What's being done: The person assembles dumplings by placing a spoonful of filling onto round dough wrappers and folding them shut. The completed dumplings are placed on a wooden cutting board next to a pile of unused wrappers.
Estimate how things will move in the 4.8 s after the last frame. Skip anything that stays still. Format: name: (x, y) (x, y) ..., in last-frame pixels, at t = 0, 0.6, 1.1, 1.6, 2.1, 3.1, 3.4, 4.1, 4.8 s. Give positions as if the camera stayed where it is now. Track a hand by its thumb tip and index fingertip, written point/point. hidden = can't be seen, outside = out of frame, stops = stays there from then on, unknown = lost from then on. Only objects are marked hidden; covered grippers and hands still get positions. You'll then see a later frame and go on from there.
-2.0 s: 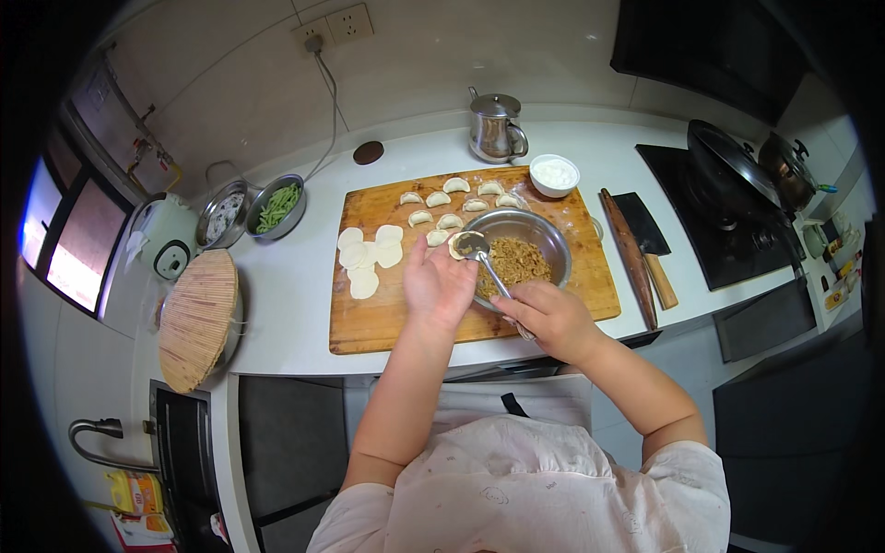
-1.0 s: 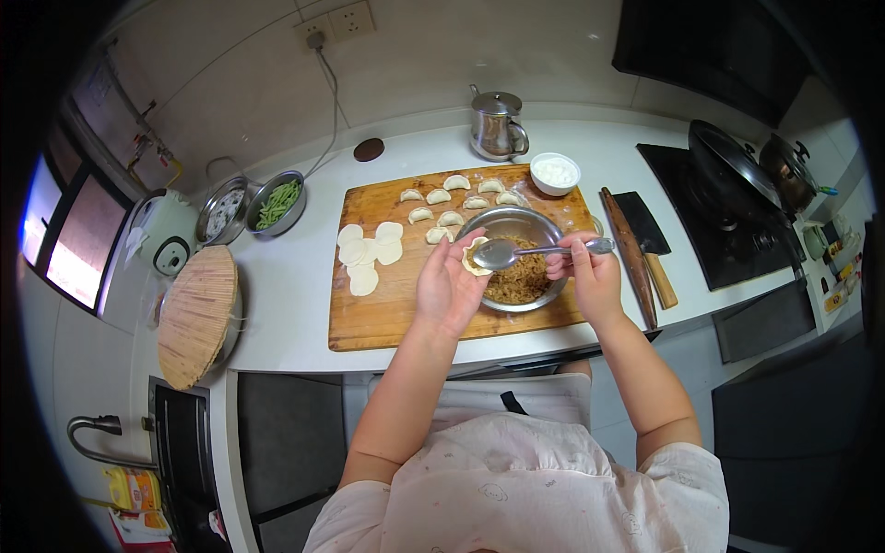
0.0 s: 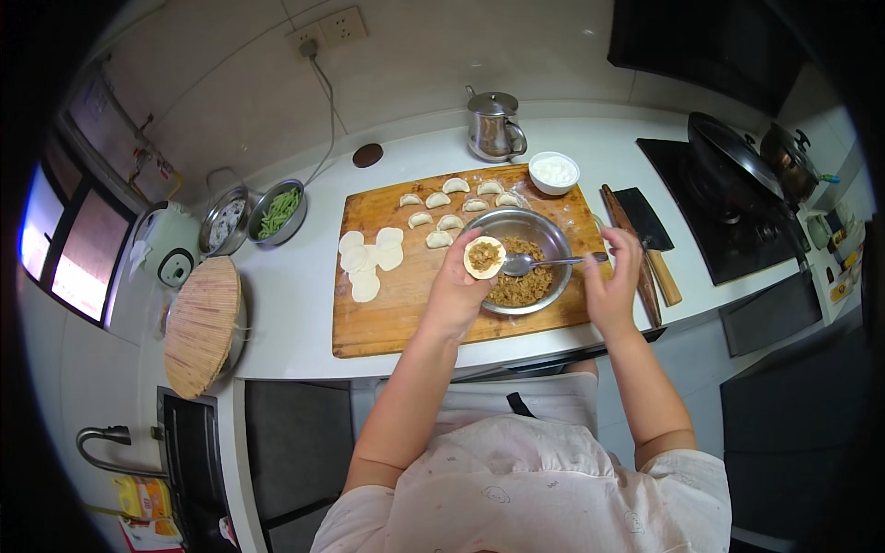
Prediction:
metal spoon: (545, 263) (587, 262) stops
dumpling wrapper with filling: (484, 257) (498, 267) (500, 269) (502, 271) (507, 272) (505, 277) (508, 278) stops
left hand: (497, 278)/(480, 231) (504, 283)/(501, 248) (503, 282)/(501, 248) (506, 283)/(506, 252) (509, 282)/(510, 252) (508, 283)/(513, 261) (509, 283)/(512, 264) (509, 284)/(513, 260) (512, 297)/(509, 255)
right hand: (590, 256)/(604, 227) (509, 284)/(507, 254) (520, 280)/(526, 261) (520, 282)/(526, 272) (528, 277)/(528, 266) (525, 284)/(528, 275) (524, 282)/(529, 272) (527, 287)/(527, 267) (528, 289)/(523, 269)

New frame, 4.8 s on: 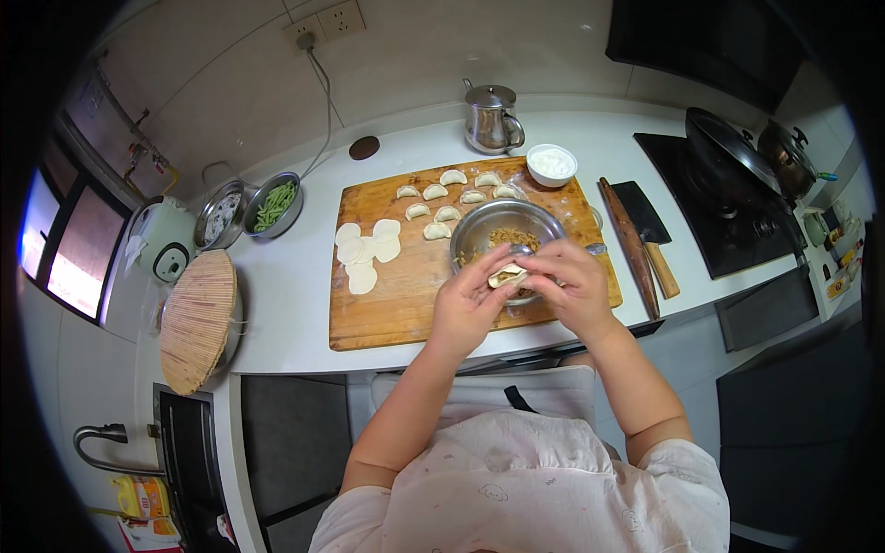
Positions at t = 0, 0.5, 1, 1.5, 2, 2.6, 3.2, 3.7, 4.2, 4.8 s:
left hand: (511, 287)/(507, 246) (521, 295)/(513, 246) (518, 293)/(520, 262) (518, 283)/(521, 258) (519, 278)/(528, 262) (522, 284)/(528, 267) (524, 289)/(531, 272) (515, 276)/(508, 239) (508, 269)/(514, 248) (505, 270)/(507, 248)
right hand: (527, 279)/(522, 259) (526, 277)/(527, 264) (523, 279)/(518, 260) (526, 274)/(523, 254) (526, 264)/(523, 252) (523, 265)/(522, 259) (522, 258)/(520, 254) (527, 253)/(532, 258) (525, 265)/(531, 269) (520, 266)/(529, 271)

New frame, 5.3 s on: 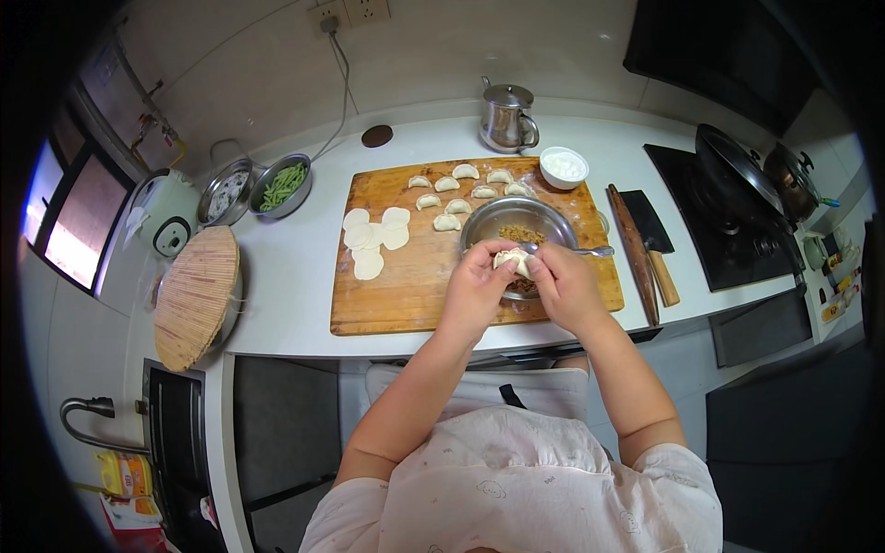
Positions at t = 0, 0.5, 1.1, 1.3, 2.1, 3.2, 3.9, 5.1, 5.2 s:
dumpling wrapper with filling: (513, 260) (507, 257) (497, 257) (478, 260) (543, 185) hidden (567, 210) stops
round dumpling wrapper: (396, 216) (396, 216) (396, 216) (396, 216) (396, 216) (396, 216) (401, 220) (424, 244) (427, 245)
left hand: (514, 262)/(517, 242) (505, 257)/(511, 242) (472, 252)/(488, 235) (460, 255)/(483, 235) (388, 241)/(399, 223) (341, 261)/(353, 248) (321, 270)/(331, 256) (386, 251)/(414, 235) (388, 251)/(413, 235)
right hand: (533, 263)/(539, 267) (527, 268)/(533, 273) (497, 261)/(497, 232) (483, 263)/(476, 244) (541, 194)/(538, 181) (498, 194)/(497, 189) (402, 208)/(402, 204) (441, 226)/(441, 221) (456, 222)/(455, 216)

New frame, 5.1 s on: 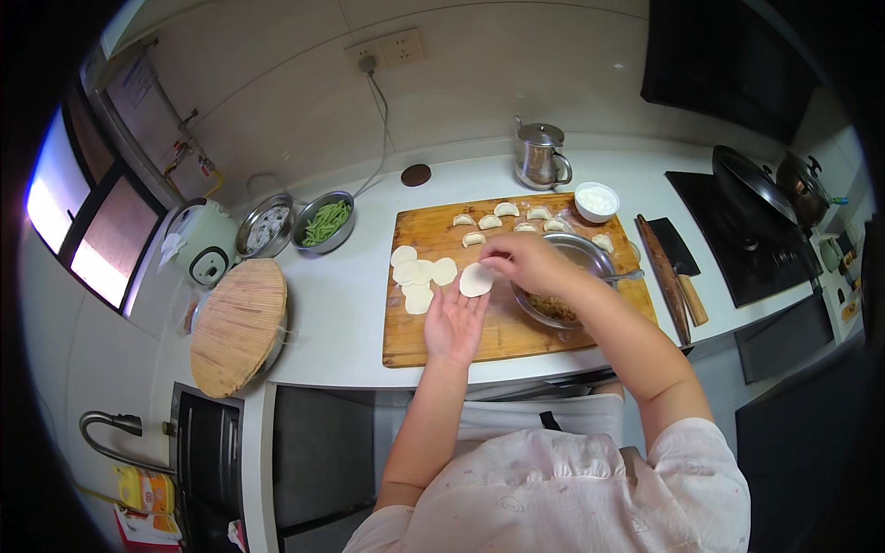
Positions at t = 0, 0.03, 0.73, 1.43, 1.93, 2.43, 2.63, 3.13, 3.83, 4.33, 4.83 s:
metal spoon: (611, 278) (611, 278) (587, 273) (568, 263) (561, 297) (573, 292) (574, 278) (608, 254) (585, 281) (575, 289) (591, 282)
round dumpling wrapper: (476, 279) (476, 280) (480, 292) (490, 297) (493, 298) (494, 297) (494, 296) (527, 266) (555, 264) (548, 264) (547, 264)
left hand: (437, 287)/(462, 271) (439, 287)/(461, 271) (462, 280)/(469, 271) (471, 288)/(483, 278) (474, 288)/(486, 278) (480, 289)/(488, 278) (482, 289)/(488, 276) (508, 257)/(522, 246) (532, 244)/(552, 237) (522, 245)/(548, 239) (520, 249)/(547, 242)
right hand: (493, 263)/(492, 257) (506, 258)/(505, 253) (611, 259)/(607, 252) (578, 271)/(574, 265) (570, 310)/(568, 305) (579, 288)/(575, 294) (590, 265)/(581, 274) (640, 247)/(627, 251) (595, 302)/(589, 287) (592, 328)/(580, 310) (605, 319)/(597, 303)

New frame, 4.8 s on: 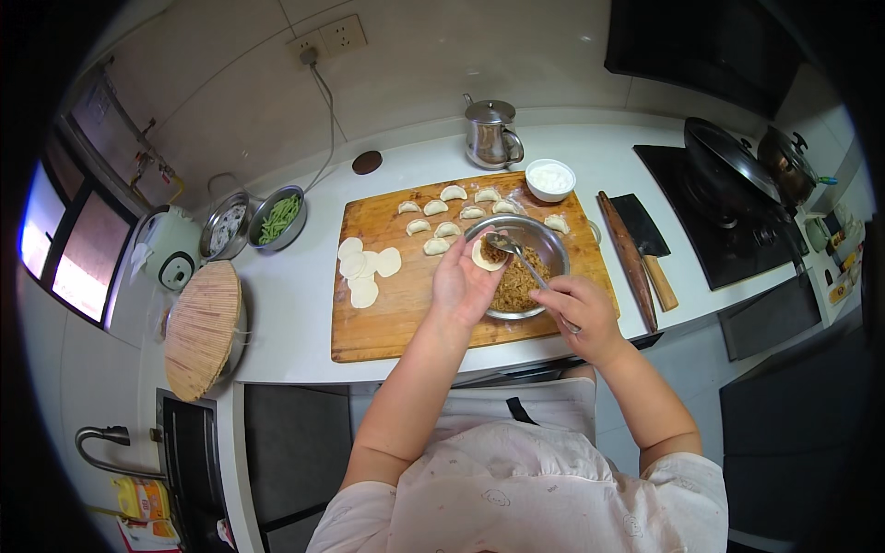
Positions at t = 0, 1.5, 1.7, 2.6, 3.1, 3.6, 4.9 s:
metal spoon: (531, 271) (548, 271) (552, 269) (544, 271) (545, 273) (552, 272) (560, 261)
right hand: (551, 310)/(538, 294) (577, 296)/(567, 288) (579, 295)/(571, 285) (568, 296)/(563, 287) (570, 298)/(565, 290) (577, 295)/(571, 289) (604, 252)/(588, 256)

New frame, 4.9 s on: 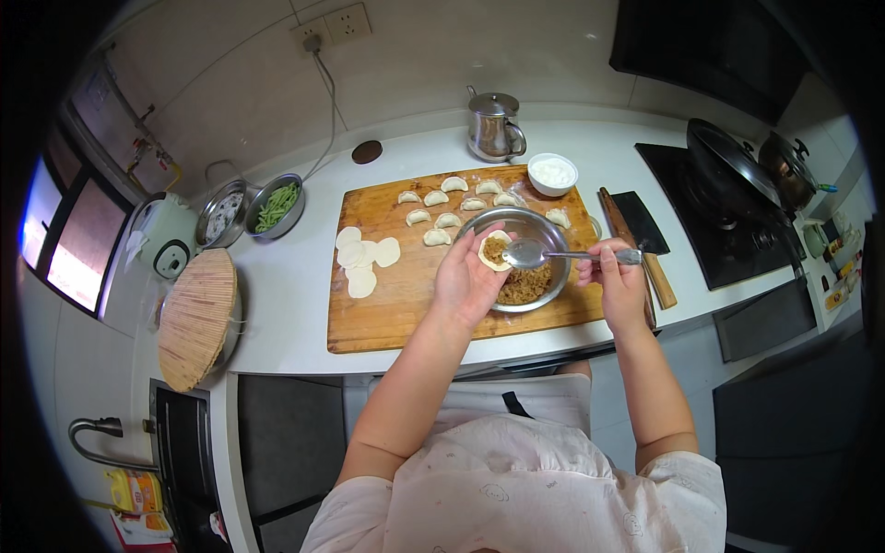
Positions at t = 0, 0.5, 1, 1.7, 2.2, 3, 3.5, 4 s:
metal spoon: (563, 254) (555, 251) (563, 245) (556, 242) (547, 246) (555, 261) (586, 256) (586, 256)
round dumpling wrapper: (496, 250) (500, 252) (489, 247) (495, 252) (490, 254) (486, 250) (509, 271) (505, 287)
left hand: (467, 232)/(500, 225) (475, 231)/(507, 226) (464, 230)/(496, 223) (471, 232)/(503, 227) (462, 233)/(495, 229) (453, 234)/(489, 226) (496, 259)/(517, 246) (519, 300)/(520, 262)
right hand: (606, 247)/(591, 251) (599, 239)/(584, 246) (609, 230)/(594, 238) (600, 222)/(586, 232) (593, 222)/(578, 233) (579, 263)/(594, 238) (526, 285)/(530, 277) (523, 286)/(528, 277)

